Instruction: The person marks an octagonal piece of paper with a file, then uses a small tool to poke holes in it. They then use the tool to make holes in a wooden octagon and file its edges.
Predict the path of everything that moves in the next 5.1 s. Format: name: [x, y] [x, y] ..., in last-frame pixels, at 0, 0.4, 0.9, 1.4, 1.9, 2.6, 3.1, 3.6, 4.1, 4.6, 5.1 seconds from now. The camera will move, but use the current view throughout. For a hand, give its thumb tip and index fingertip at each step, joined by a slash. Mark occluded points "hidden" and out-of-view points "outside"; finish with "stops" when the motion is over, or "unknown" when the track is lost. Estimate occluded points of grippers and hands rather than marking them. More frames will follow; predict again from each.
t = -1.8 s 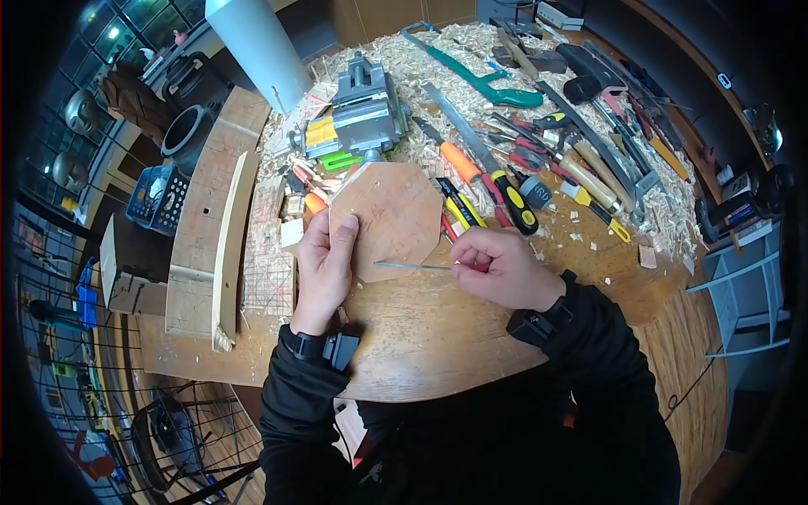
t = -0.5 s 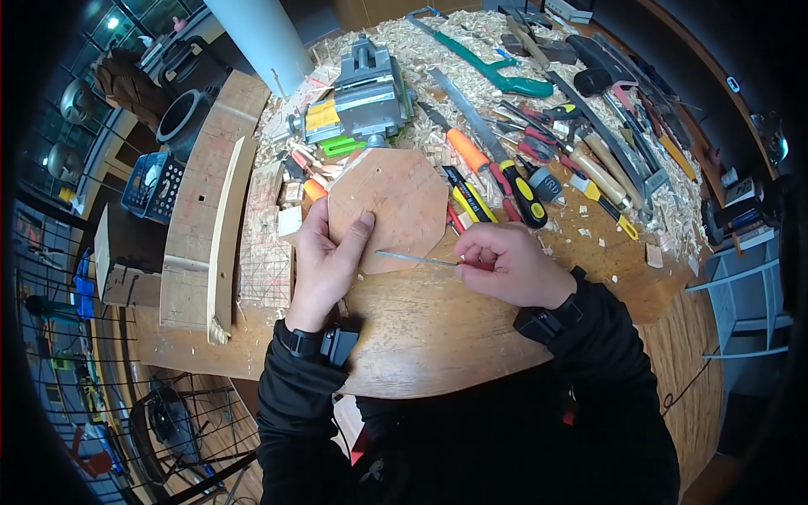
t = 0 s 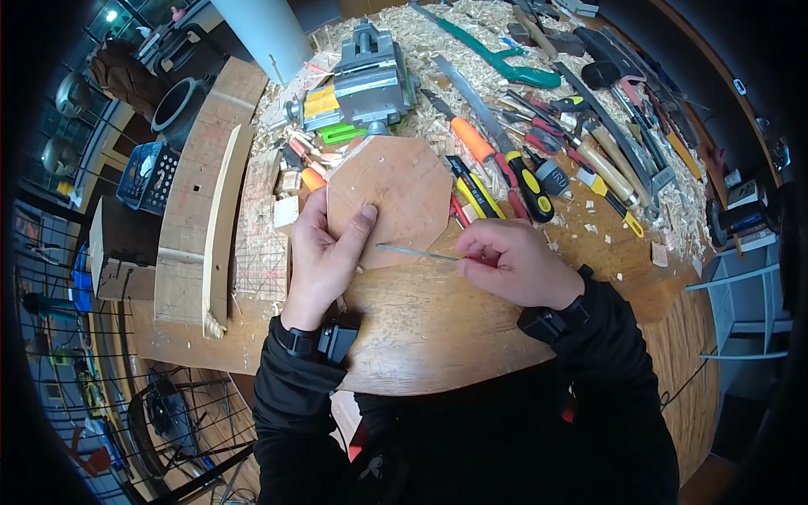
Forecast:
needle file with red and black handle: [447, 258] [443, 269] [407, 326] stops
right hand: [466, 266]/[469, 256] [464, 280]/[464, 265] [466, 280]/[465, 260] [466, 277]/[465, 257] [468, 274]/[468, 256] [465, 272]/[465, 254] [461, 271]/[459, 252] [461, 272]/[459, 253] [461, 268]/[459, 253] [461, 279]/[456, 257] [458, 281]/[453, 258]

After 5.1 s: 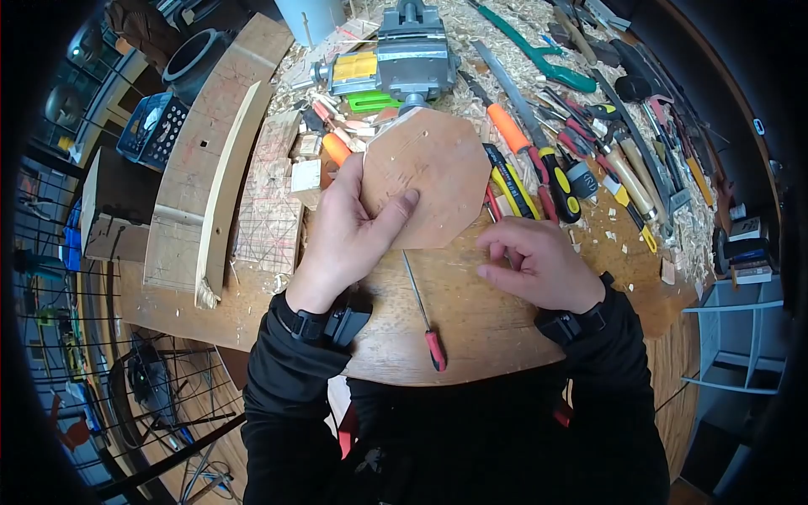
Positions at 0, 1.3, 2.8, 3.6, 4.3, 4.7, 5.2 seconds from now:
left hand: [410, 196]/[390, 166] [412, 193]/[388, 161] [414, 206]/[391, 170] [414, 210]/[395, 171] [423, 224]/[403, 173] [427, 240]/[405, 180] [429, 250]/[410, 182]

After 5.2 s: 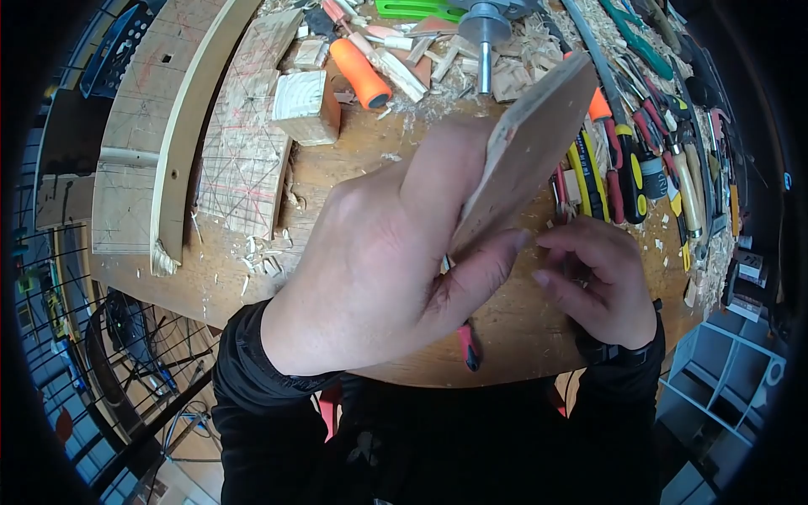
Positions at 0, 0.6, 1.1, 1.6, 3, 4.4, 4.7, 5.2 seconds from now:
octagonal plywood piece: [526, 149] [524, 147] [520, 142] [521, 138] [486, 124] [480, 225] [484, 230] [483, 243]
needle file with red and black handle: [463, 328] [463, 328] [463, 328] [463, 328] [470, 282] [597, 185] [590, 184] [568, 210]
left hand: [495, 249]/[487, 135] [496, 243]/[487, 127] [494, 231]/[482, 123] [502, 212]/[486, 123] [449, 116]/[450, 83] [447, 118]/[467, 152] [448, 122]/[465, 160] [464, 127]/[478, 175]
right hand: [544, 276]/[547, 243] [544, 276]/[547, 244] [545, 275]/[549, 244] [550, 272]/[553, 245] [492, 341]/[494, 319] [619, 202]/[613, 196] [613, 195]/[608, 188] [604, 205]/[601, 199]

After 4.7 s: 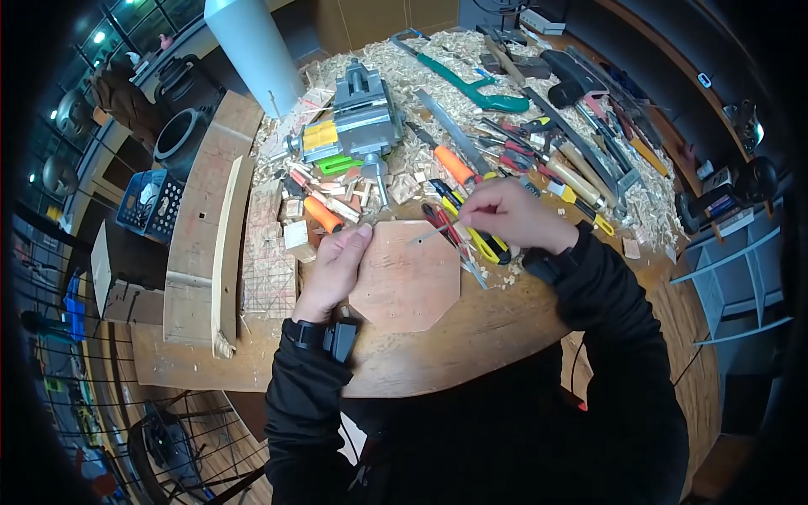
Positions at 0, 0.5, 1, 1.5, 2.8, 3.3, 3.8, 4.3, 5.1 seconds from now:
octagonal plywood piece: [405, 275] [404, 279] [403, 282] [402, 289] [398, 201] [398, 199] [388, 191] [389, 191] [392, 272]
needle file with red and black handle: [454, 223] [447, 244] [451, 225] [428, 232] [475, 205] [474, 199] [466, 218] [453, 210] hidden
left hand: [364, 228]/[384, 243] [369, 228]/[389, 247] [371, 232]/[386, 254] [372, 235]/[385, 259] [364, 224]/[368, 213] [359, 226]/[366, 214] [351, 223]/[357, 207] [355, 226]/[357, 208] [353, 253]/[350, 224]
right hand: [468, 222]/[467, 220] [464, 230]/[465, 228] [466, 226]/[464, 225] [446, 220]/[446, 217] [488, 210]/[484, 212] [483, 201]/[480, 207] [475, 222]/[472, 222] [465, 216]/[463, 217] [486, 220]/[483, 207]

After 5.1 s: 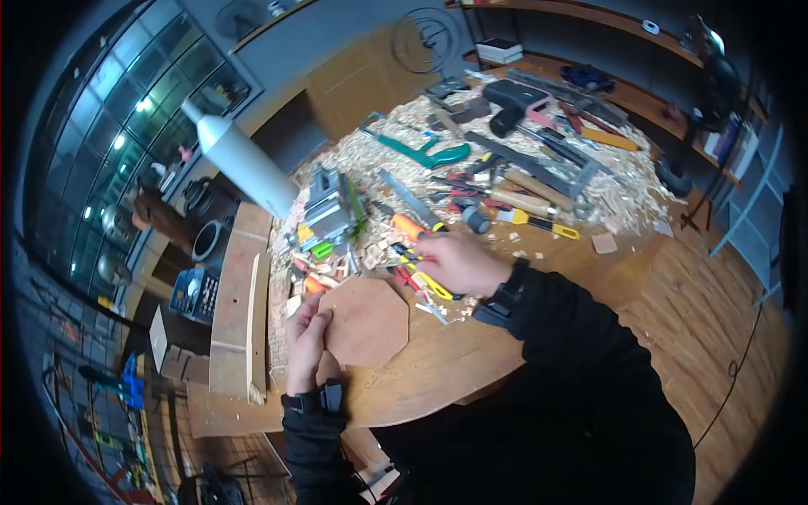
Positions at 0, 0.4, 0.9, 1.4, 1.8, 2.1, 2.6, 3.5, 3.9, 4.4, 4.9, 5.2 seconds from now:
octagonal plywood piece: [362, 322] [380, 317] [380, 317] [380, 317] [380, 317] [380, 317] [380, 317] [380, 317] [380, 317] [380, 317] [374, 319] [372, 321]
small tool with red handle and shiny shaft: hidden hidden hidden hidden hidden hidden hidden [498, 193] [492, 190] [482, 186] [433, 247] [407, 277]
chisel with wooden handle and metal end ring: [504, 197] [504, 197] [504, 197] [504, 197] [504, 197] [504, 197] [492, 205] [487, 209] [489, 210] [478, 209] stops
small yellow and black brush: [537, 222] [537, 222] [537, 222] [537, 222] [532, 228] [530, 231] [523, 237] [520, 257] [520, 257] [520, 257] hidden hidden
left hand: [326, 311]/[325, 291] [357, 304]/[352, 289] [387, 318]/[383, 291] [385, 317]/[381, 294] [383, 315]/[378, 293] [382, 314]/[377, 292] [385, 316]/[379, 297] [383, 316]/[378, 296] [385, 317]/[378, 298] [380, 313]/[373, 293] [367, 312]/[346, 285] [372, 316]/[347, 285]
right hand: [422, 265]/[419, 255] [415, 278]/[421, 270] [420, 259]/[423, 255] [524, 180]/[530, 173] [524, 187]/[523, 177] [521, 193]/[516, 176] [505, 200]/[508, 185] [503, 196]/[507, 194] [503, 193]/[506, 192] [496, 188]/[497, 190] [453, 246]/[449, 237] [429, 275]/[421, 265]

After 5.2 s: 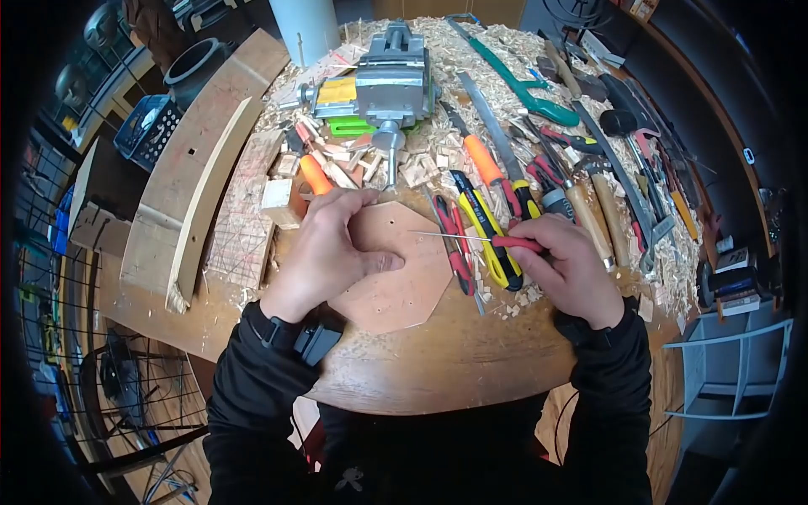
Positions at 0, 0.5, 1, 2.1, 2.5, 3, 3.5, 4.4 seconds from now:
octagonal plywood piece: [388, 266] [381, 262] [380, 237] [388, 231] [388, 207] [398, 212] stops
small tool with red handle and shiny shaft: [482, 239] [489, 240] [495, 223] [506, 218] [509, 218] [511, 215] [502, 213] [504, 212]
left hand: [395, 262]/[374, 199] [349, 201]/[345, 172] [336, 186]/[322, 155] [364, 244]/[367, 164] [369, 286]/[389, 169] [380, 295]/[397, 171] [378, 294]/[395, 169] [376, 293]/[397, 177]
right hand: [517, 255]/[513, 235] [523, 255]/[517, 235] [527, 247]/[525, 226] [536, 245]/[540, 222] [538, 237]/[533, 231] [532, 229]/[530, 224] [527, 233]/[525, 231] [537, 234]/[538, 215]

